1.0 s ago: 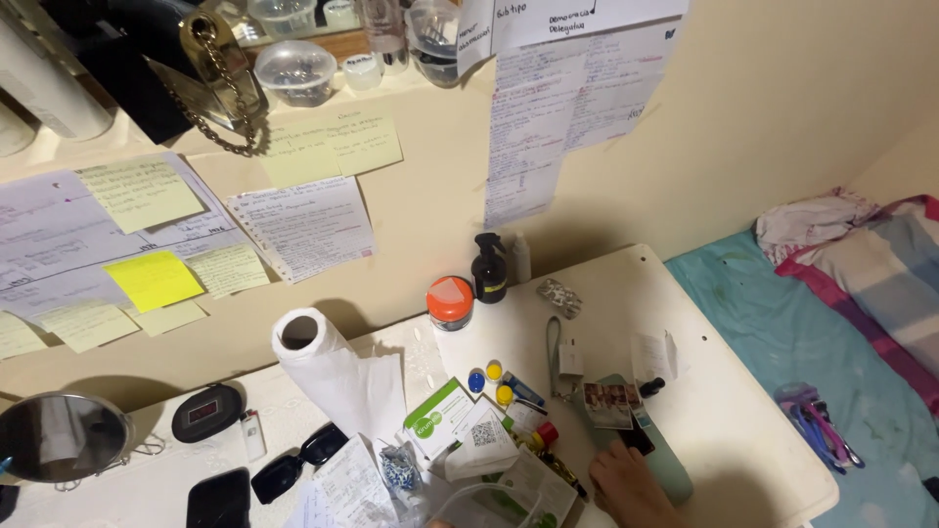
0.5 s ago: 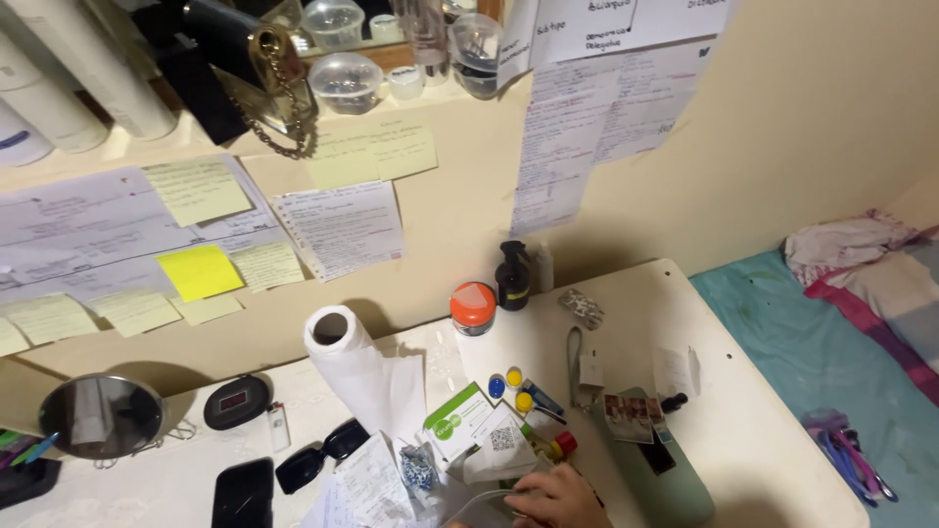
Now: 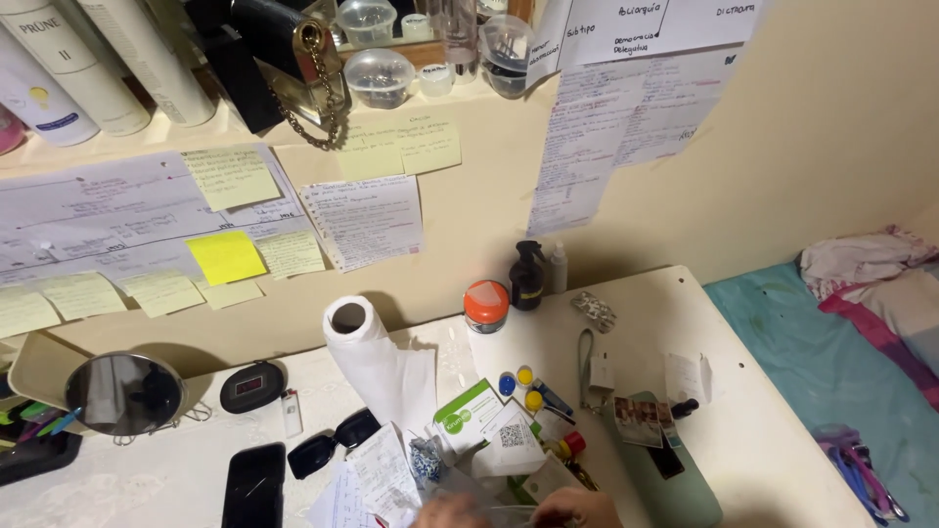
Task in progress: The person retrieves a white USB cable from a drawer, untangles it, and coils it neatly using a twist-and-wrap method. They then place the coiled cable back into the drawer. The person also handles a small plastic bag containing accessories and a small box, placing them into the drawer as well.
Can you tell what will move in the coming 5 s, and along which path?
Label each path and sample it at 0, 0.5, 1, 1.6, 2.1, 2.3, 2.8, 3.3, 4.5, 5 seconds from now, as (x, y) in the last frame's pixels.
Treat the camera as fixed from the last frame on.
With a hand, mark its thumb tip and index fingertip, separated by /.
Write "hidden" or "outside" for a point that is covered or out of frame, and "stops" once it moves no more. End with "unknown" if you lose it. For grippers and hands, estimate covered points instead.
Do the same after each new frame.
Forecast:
clear plastic bag of thread spools and accessories: (499, 513) (482, 511) (505, 491) (545, 462) (525, 414) (506, 411) (504, 488) outside outside outside
left hand: (489, 511)/(482, 496) (457, 516)/(439, 488) (479, 494)/(486, 481) (487, 518)/(492, 433) (481, 406)/(437, 418) (465, 391)/(456, 386) (463, 430)/(440, 424) outside/(582, 504) outside outside
right hand: outside/(529, 519) (524, 520)/(513, 518) (541, 483)/(529, 477) (581, 451)/(591, 447) (581, 409)/(573, 401) (589, 391)/(556, 385) (530, 520)/(559, 461) outside unknown

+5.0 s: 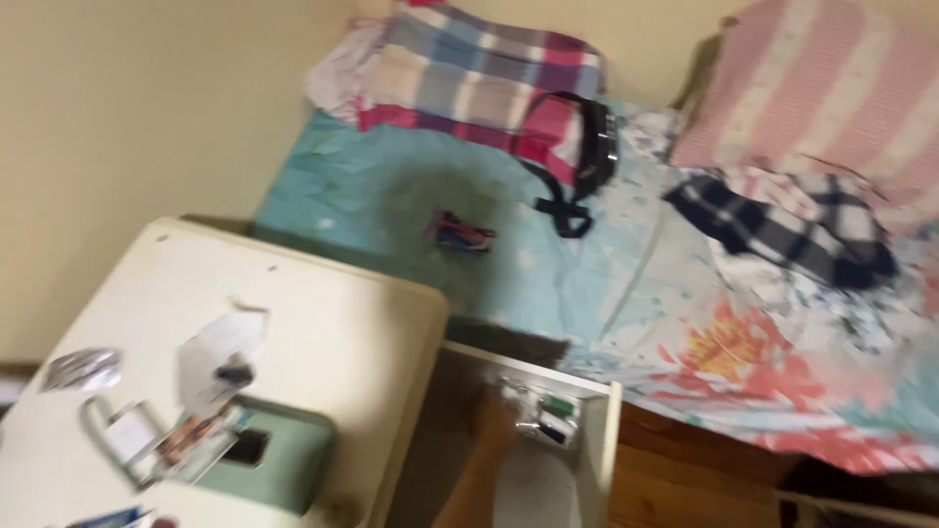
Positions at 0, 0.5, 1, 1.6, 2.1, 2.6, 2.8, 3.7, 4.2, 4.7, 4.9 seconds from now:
white USB charger block: (131, 436) (131, 436) (131, 436) (131, 436) (131, 436) (117, 423) (141, 463) outside hidden hidden hidden
small photo strip: (200, 441) (200, 441) (200, 441) (176, 424) (116, 351) (143, 335) stops
left hand: (512, 404)/(493, 390) (426, 435)/(422, 394) outside outside outside outside (126, 523)/(125, 458) outside outside outside outside

